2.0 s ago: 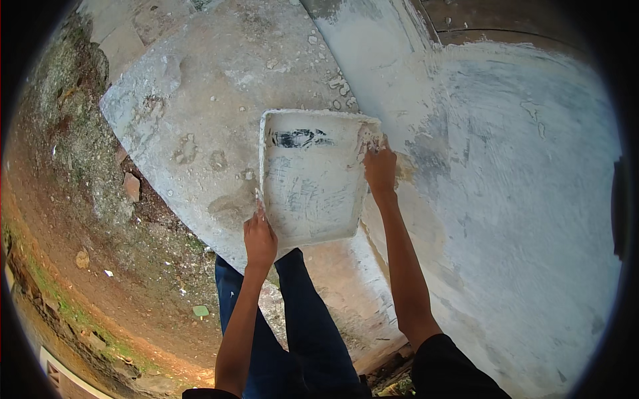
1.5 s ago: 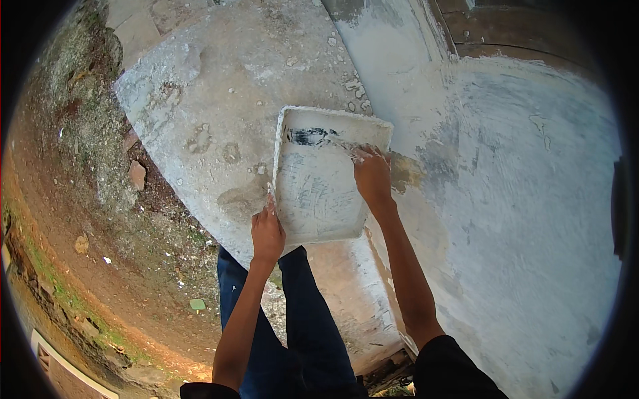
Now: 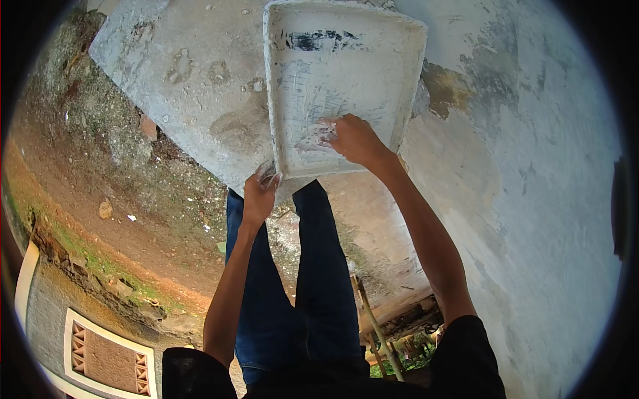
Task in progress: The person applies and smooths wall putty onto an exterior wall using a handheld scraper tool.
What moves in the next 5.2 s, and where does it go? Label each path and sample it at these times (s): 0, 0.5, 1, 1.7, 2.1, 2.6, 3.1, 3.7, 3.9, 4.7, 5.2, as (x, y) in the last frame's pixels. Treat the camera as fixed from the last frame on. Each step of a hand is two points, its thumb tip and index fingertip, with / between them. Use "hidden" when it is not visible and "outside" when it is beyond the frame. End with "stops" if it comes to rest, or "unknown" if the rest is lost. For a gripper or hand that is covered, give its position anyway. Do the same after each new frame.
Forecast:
putty-covered pink scraper: (319, 138) (309, 142) (309, 135) (316, 140) (312, 143) (310, 145) (313, 151) (354, 68) (338, 77) (376, 63) (342, 74)
right hand: (334, 139)/(323, 122) (323, 144)/(313, 126) (320, 134)/(310, 117) (329, 135)/(319, 118) (328, 140)/(314, 123) (326, 142)/(311, 128) (321, 145)/(311, 128) (361, 66)/(363, 58) (354, 65)/(353, 63) (385, 62)/(381, 71) (361, 71)/(361, 86)

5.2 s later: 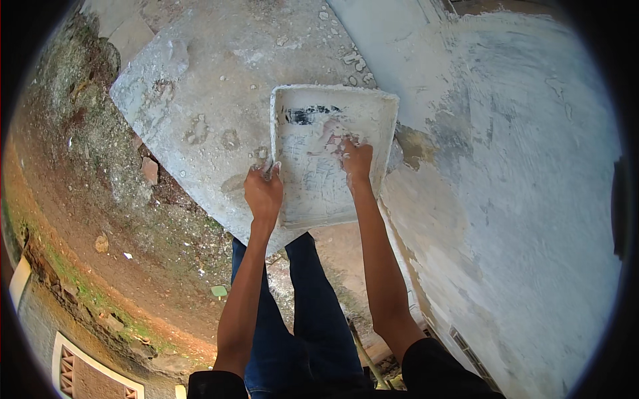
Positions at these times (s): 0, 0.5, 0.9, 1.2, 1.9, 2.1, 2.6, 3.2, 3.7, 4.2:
putty-covered pink scraper: (332, 141) (328, 138) (349, 121) (328, 125) (334, 120) (326, 118) (334, 115) (351, 115) (365, 127) (369, 134)
right hand: (348, 138)/(347, 150) (342, 140)/(343, 144) (354, 128)/(355, 124) (327, 135)/(331, 133) (329, 130)/(337, 125) (325, 128)/(333, 124) (331, 121)/(337, 117) (353, 126)/(355, 121) (366, 139)/(371, 131) (373, 144)/(380, 135)

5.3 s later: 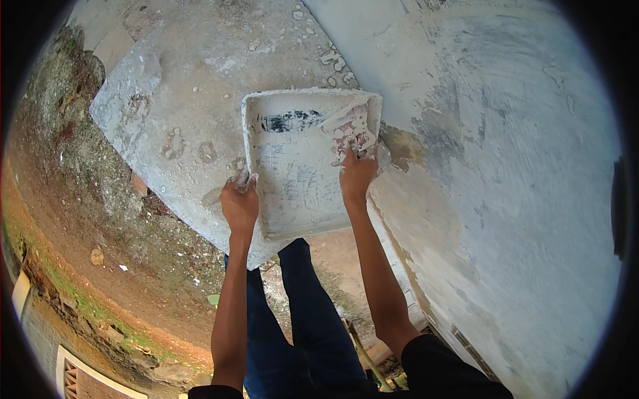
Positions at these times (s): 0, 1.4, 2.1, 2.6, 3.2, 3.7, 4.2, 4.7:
putty-covered pink scraper: (350, 128) (311, 136) (342, 175) (319, 180) (376, 169) (353, 156) (300, 198) (297, 227)
left hand: (255, 178)/(245, 181) (253, 179)/(245, 178) (254, 190)/(249, 183) (252, 193)/(247, 187) (253, 191)/(247, 188) (253, 190)/(246, 191) (252, 191)/(245, 188) (255, 223)/(251, 214)
right hand: (349, 147)/(355, 145) (319, 159)/(325, 143) (352, 183)/(352, 174) (335, 184)/(338, 175) (379, 187)/(385, 176) (356, 173)/(361, 156) (307, 219)/(304, 204) (305, 246)/(292, 237)

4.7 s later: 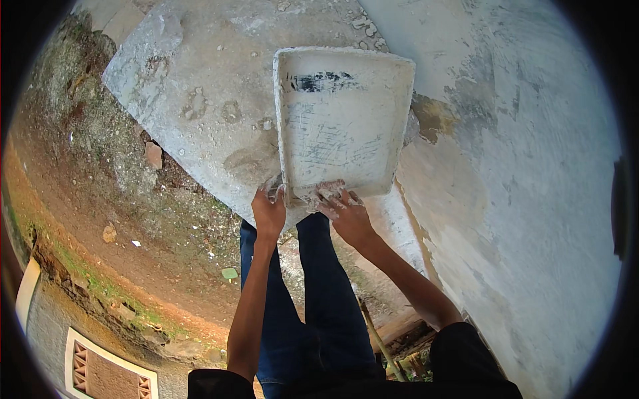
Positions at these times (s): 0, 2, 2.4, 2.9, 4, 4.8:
putty-covered pink scraper: (323, 194) (314, 172) (312, 181) (356, 165) (329, 178) (314, 183)
left hand: (279, 188)/(275, 179) (285, 207)/(283, 199) (283, 208)/(281, 201) (283, 210)/(284, 201) (331, 219)/(320, 200) (286, 221)/(285, 206)
right hand: (331, 213)/(318, 204) (328, 173)/(314, 161) (324, 179)/(307, 171) (370, 163)/(363, 149) (334, 172)/(323, 157) (321, 175)/(320, 162)

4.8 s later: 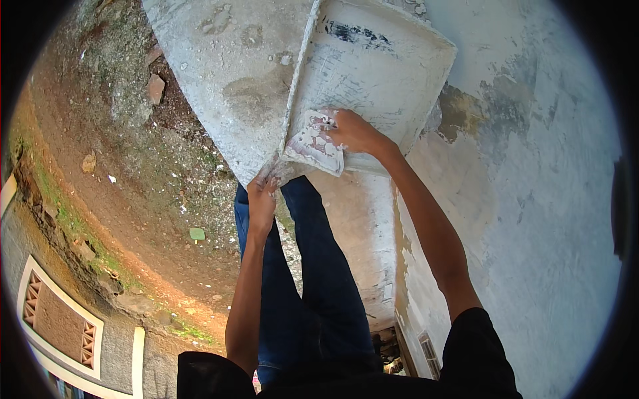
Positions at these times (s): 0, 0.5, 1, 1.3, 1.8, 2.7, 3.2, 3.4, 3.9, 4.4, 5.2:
putty-covered pink scraper: (316, 143) (315, 155) (341, 119) (322, 123) (313, 116) (322, 85) (312, 87) (327, 91) (310, 78) (338, 81) (332, 58)
left hand: (273, 175)/(275, 160) (265, 176)/(267, 162) (262, 164)/(266, 151) (263, 151)/(268, 137) (262, 141)/(267, 129) (278, 110)/(279, 99) (270, 103)/(271, 95) (266, 101)/(269, 91) (274, 74)/(278, 66) (264, 69)/(272, 58) (290, 35)/(296, 26)
right hand: (327, 134)/(328, 122) (330, 142)/(324, 123) (360, 118)/(360, 106) (337, 135)/(343, 120) (328, 120)/(330, 108) (335, 90)/(344, 81) (329, 97)/(338, 85) (341, 99)/(348, 88) (326, 93)/(339, 80) (351, 90)/(360, 81) (354, 68)/(360, 59)

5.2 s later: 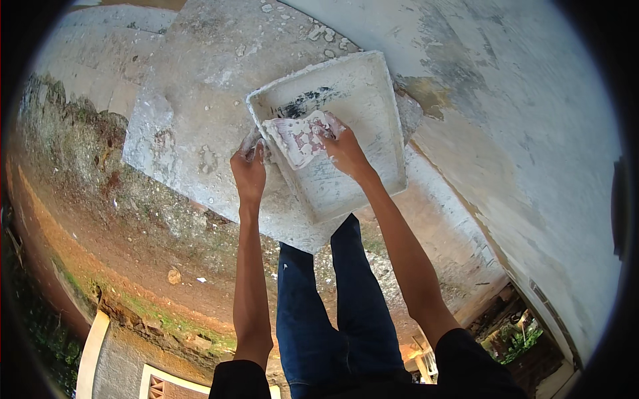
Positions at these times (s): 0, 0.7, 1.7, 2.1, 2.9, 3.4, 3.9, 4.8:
putty-covered pink scraper: (300, 138) (292, 124) (325, 150) (337, 161) (333, 164) (336, 162) (345, 152) (334, 129)
left hand: (259, 145)/(258, 132) (261, 145)/(258, 135) (259, 167)/(259, 160) (287, 157)/(285, 151) (306, 159)/(303, 157) (308, 158)/(305, 157) (296, 164)/(294, 159) (301, 197)/(288, 185)
right hand: (318, 135)/(319, 119) (305, 121)/(308, 107) (339, 148)/(335, 131) (351, 161)/(343, 146) (347, 166)/(343, 146) (351, 163)/(345, 145) (361, 155)/(359, 136) (351, 120)/(352, 116)

